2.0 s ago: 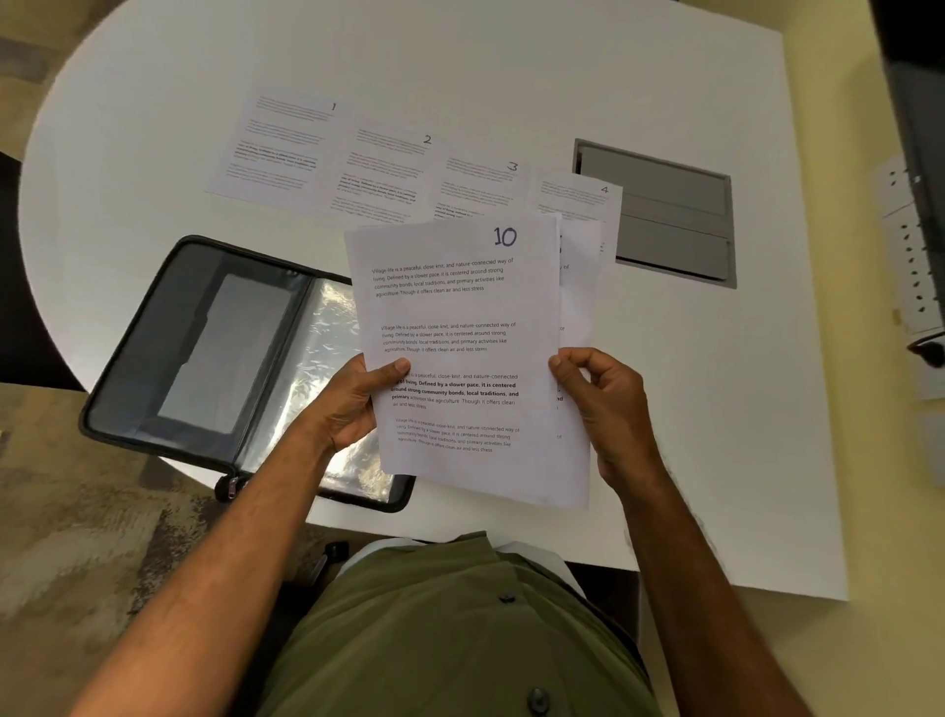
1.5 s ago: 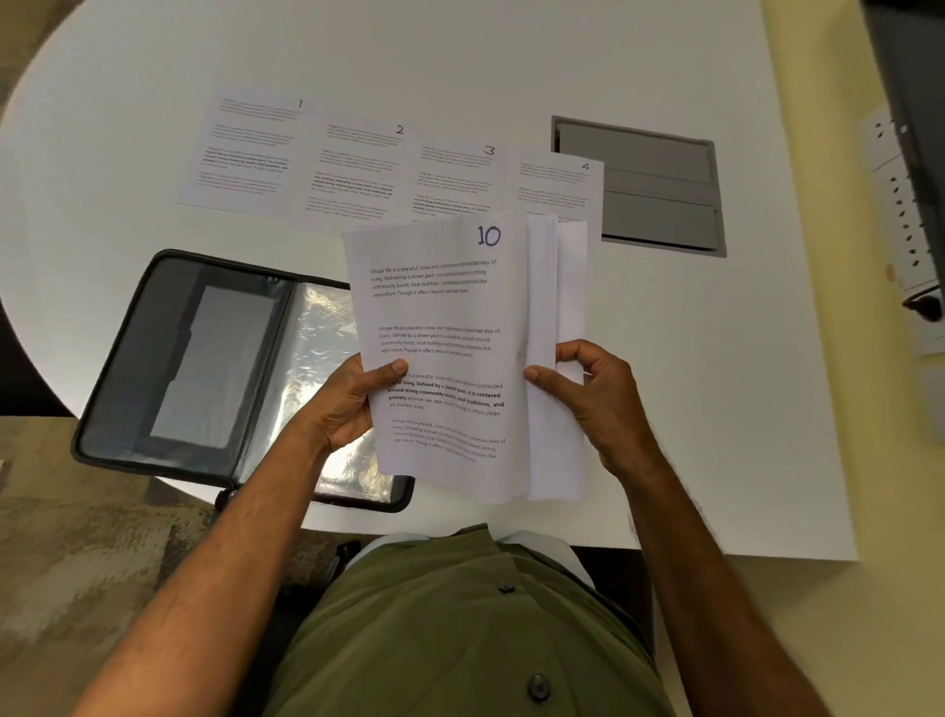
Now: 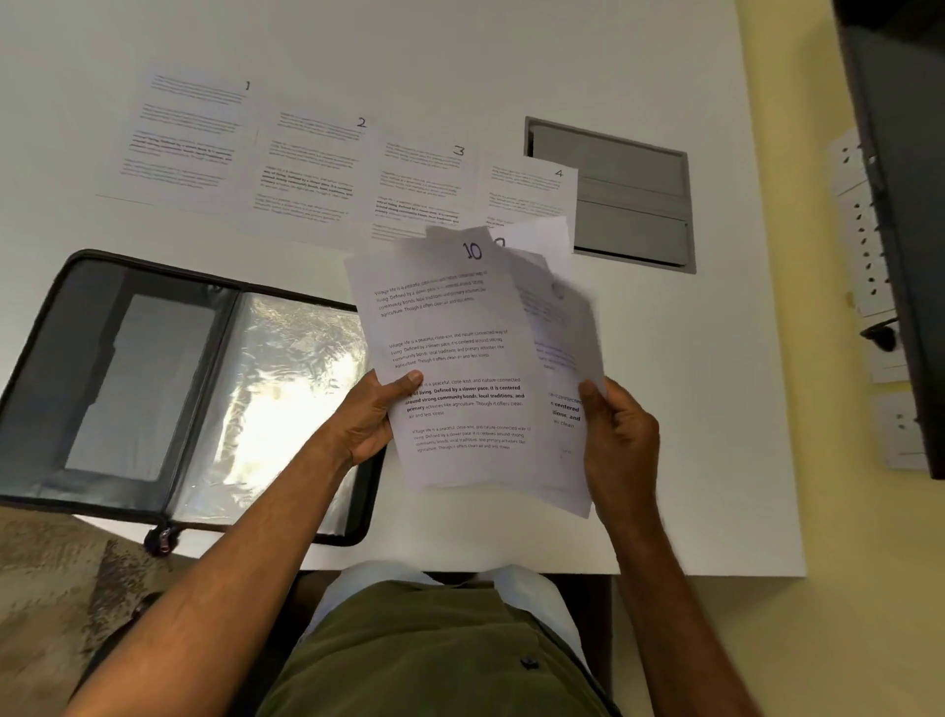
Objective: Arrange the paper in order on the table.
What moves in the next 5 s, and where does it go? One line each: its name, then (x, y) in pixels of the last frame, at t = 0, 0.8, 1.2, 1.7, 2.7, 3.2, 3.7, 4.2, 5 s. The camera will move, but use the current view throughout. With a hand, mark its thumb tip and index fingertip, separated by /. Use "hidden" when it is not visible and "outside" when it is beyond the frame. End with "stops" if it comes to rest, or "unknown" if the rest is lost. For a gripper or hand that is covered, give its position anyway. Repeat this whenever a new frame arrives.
printed sheet numbered 10: (447, 359) (501, 304) (522, 293) (518, 308) (514, 315) (509, 308) (501, 305) (507, 306) (535, 308)
printed sheet numbered 5: (561, 377) (636, 263) (636, 246) (630, 240) (691, 189) stops
printed sheet numbered 6: hidden hidden hidden hidden hidden (612, 305) (621, 317) (663, 305) (696, 289)
printed sheet numbered 8: hidden (563, 285) (577, 270) (574, 286) (572, 292) (570, 285) (563, 280) (567, 282) (592, 291)
left hand: (424, 379)/(429, 358) (472, 310)/(469, 298) (495, 293)/(492, 286) (493, 304)/(491, 299) (489, 325)/(491, 314) (487, 320)/(487, 310) (484, 317)/(477, 308) (493, 315)/(485, 306) (517, 310)/(512, 305)
right hand: (588, 387)/(579, 370) (675, 279)/(671, 293) (678, 256)/(674, 266) (668, 252)/(669, 260) (599, 307)/(602, 317) (617, 316)/(611, 309) (647, 311)/(646, 309) (716, 305)/(720, 299) (670, 301)/(694, 295)

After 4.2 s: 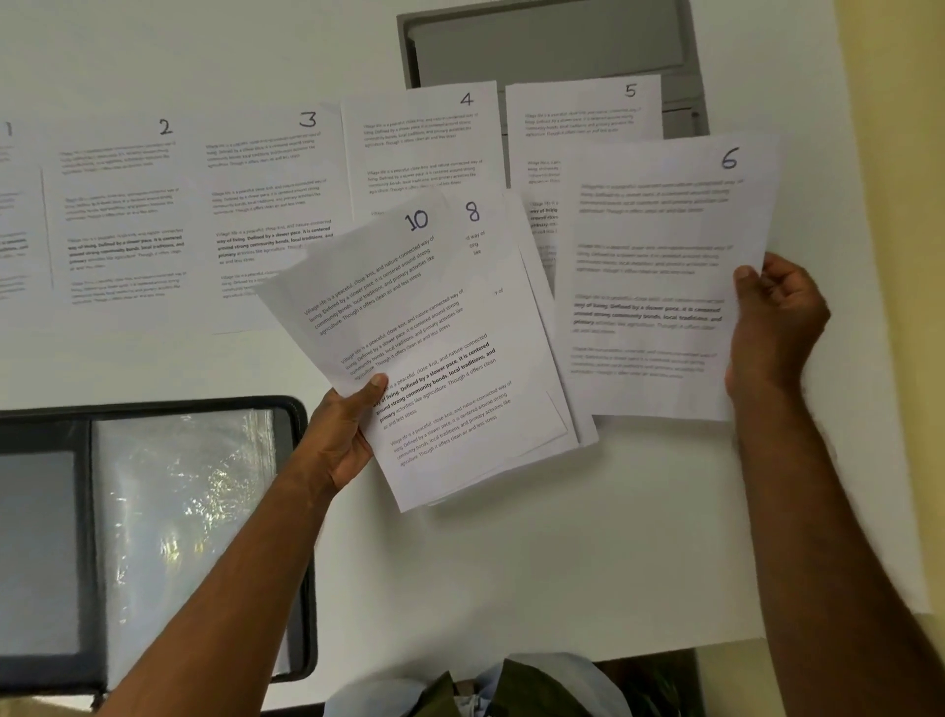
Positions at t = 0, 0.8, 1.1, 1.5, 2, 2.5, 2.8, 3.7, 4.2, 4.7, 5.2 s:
printed sheet numbered 10: (413, 355) (457, 343) (456, 350) (457, 351) (450, 356) (447, 360) (442, 370) (278, 541) (194, 597) (190, 616) (180, 619)
printed sheet numbered 6: (660, 278) (720, 225) (746, 205) (747, 185) (743, 172) stops
printed sheet numbered 8: (495, 291) (540, 291) (539, 298) (540, 300) (533, 303) (530, 307) (526, 316) (367, 485) (286, 528) (280, 546) (270, 550)
left hand: (387, 383)/(386, 359) (424, 363)/(426, 344) (423, 368)/(426, 349) (425, 368)/(428, 350) (418, 374)/(420, 355) (414, 380)/(415, 361) (403, 398)/(406, 375) (240, 595)/(249, 560) (156, 659)/(165, 615) (152, 679)/(161, 631) (145, 681)/(153, 638)
right hand: (744, 275)/(752, 259) (678, 259)/(718, 235) (708, 240)/(745, 213) (711, 222)/(750, 196) (623, 255)/(668, 219) (626, 247)/(668, 214) (583, 317)/(580, 302) (519, 508)/(528, 487) (443, 524)/(468, 505) (371, 584)/(386, 512) (363, 568)/(371, 497)

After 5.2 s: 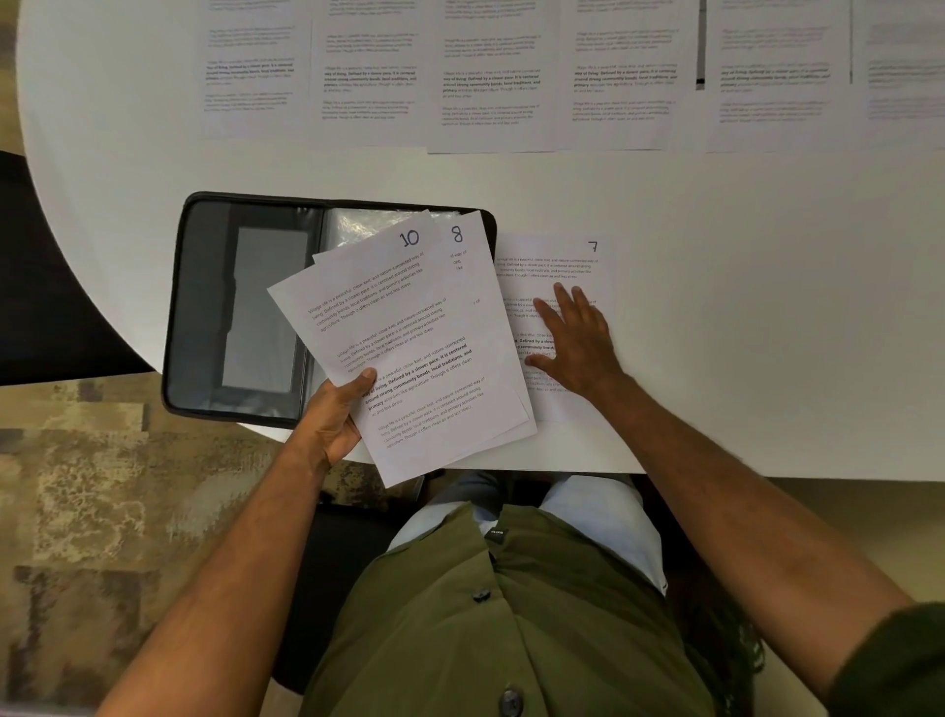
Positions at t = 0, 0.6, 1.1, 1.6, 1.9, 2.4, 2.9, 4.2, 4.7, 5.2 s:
printed sheet numbered 10: (405, 346) (420, 340) (483, 332) (507, 315) (492, 316) (498, 316) (487, 322) (614, 325) (675, 313) (663, 311)
printed sheet numbered 8: (480, 305) (494, 301) (566, 307) (622, 311) (652, 322) (681, 353) (681, 332) (791, 292) stops
printed sheet numbered 9: hidden hidden hidden hidden hidden hidden hidden (718, 299) (832, 309) (849, 325)
left hand: (379, 381)/(380, 359) (393, 375)/(392, 356) (450, 358)/(451, 339) (482, 339)/(485, 320) (463, 338)/(464, 320) (468, 338)/(470, 319) (456, 344)/(459, 325) (563, 328)/(571, 317) (641, 316)/(642, 308) (625, 313)/(618, 311)
right hand: (528, 361)/(543, 303) (537, 320)/(540, 301) (569, 325)/(579, 338) (672, 317)/(673, 325) (736, 334)/(732, 324) (648, 359)/(704, 326) (646, 326)/(705, 302) (695, 338)/(697, 355) (854, 318)/(848, 330) (872, 339)/(901, 319)

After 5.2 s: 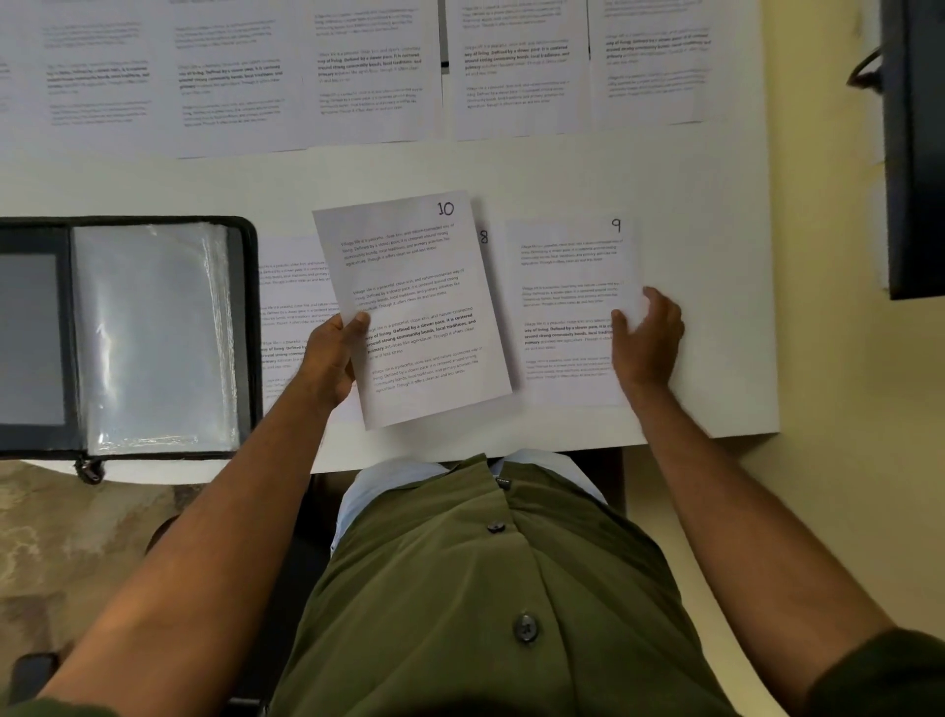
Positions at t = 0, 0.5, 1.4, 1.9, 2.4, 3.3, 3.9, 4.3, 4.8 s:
printed sheet numbered 10: (415, 309) (419, 303) (447, 302) (533, 305) (650, 308) (691, 309) (706, 304) stops
left hand: (368, 317)/(373, 313) (373, 313)/(378, 308) (402, 310)/(407, 306) (485, 305)/(491, 302) (531, 346)/(535, 304) (525, 356)/(533, 310) (520, 357)/(529, 311) (512, 355)/(521, 310) (511, 355)/(522, 312)
right hand: (608, 319)/(636, 297) (567, 336)/(609, 295) (588, 319)/(611, 294) (603, 322)/(604, 311) (715, 334)/(724, 317) (662, 343)/(689, 304) (678, 337)/(704, 296) stops

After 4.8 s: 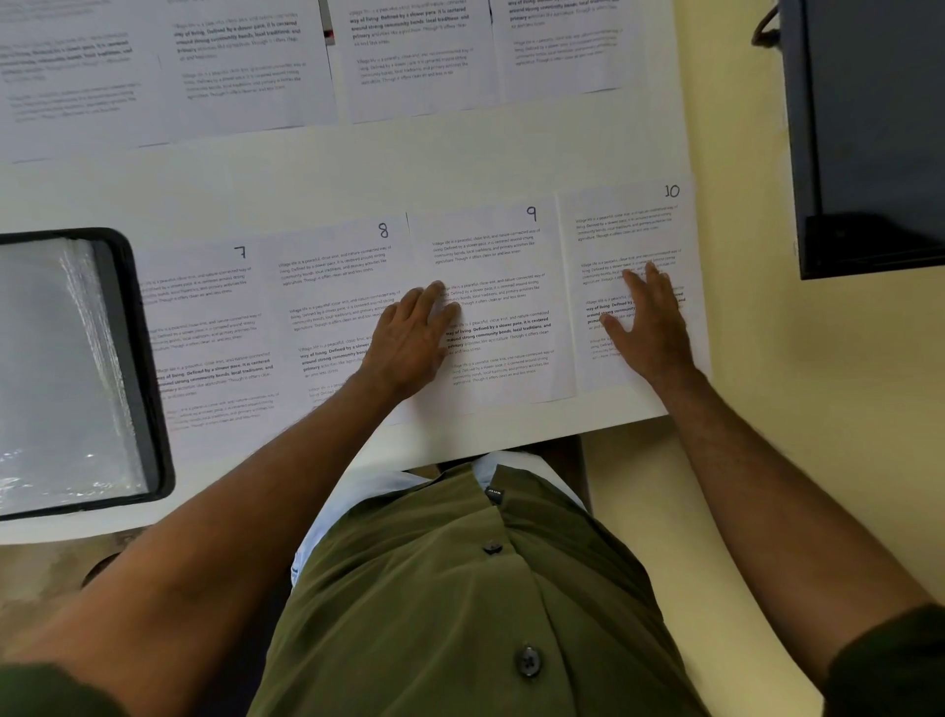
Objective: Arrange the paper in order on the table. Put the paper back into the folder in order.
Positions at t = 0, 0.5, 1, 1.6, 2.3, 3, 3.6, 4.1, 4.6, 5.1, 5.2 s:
left hand: (439, 357)/(446, 309) (441, 355)/(447, 307) (439, 355)/(444, 306) (335, 344)/(309, 292) (26, 391)/outside outside outside outside outside outside outside
right hand: (607, 320)/(631, 276) (606, 320)/(631, 275) (606, 317)/(632, 274) (500, 304)/(533, 258) (215, 322)/(248, 266) outside outside outside outside outside outside

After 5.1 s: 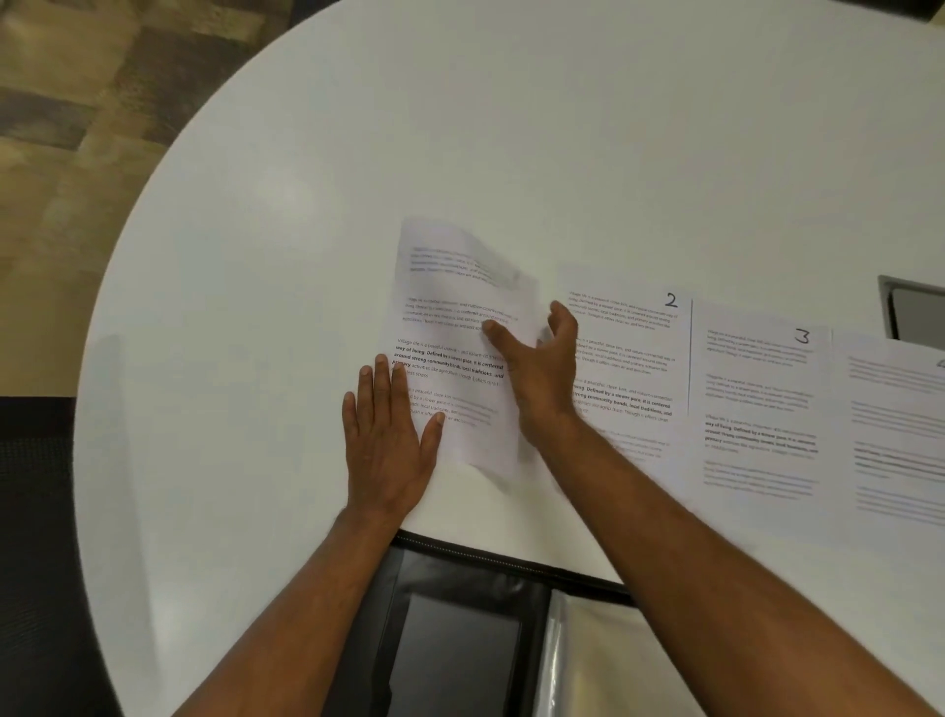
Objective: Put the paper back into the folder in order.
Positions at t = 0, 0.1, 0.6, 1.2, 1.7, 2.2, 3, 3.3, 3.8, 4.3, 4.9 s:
printed sheet numbered 1: (461, 343) (462, 350) (533, 412) (735, 704) outside outside outside outside outside (852, 605) (805, 519)
left hand: (435, 413)/(393, 366) (435, 418)/(392, 372) (443, 438)/(408, 405) outside outside outside (634, 707)/(623, 641) (595, 688)/(605, 625) (594, 671)/(610, 673) (657, 698)/(651, 631) (655, 670)/(657, 680)
right hand: (488, 321)/(551, 302) (493, 334)/(544, 323) (585, 413)/(588, 398) outside outside outside outside outside outside (893, 704)/(880, 679) (809, 597)/(796, 582)

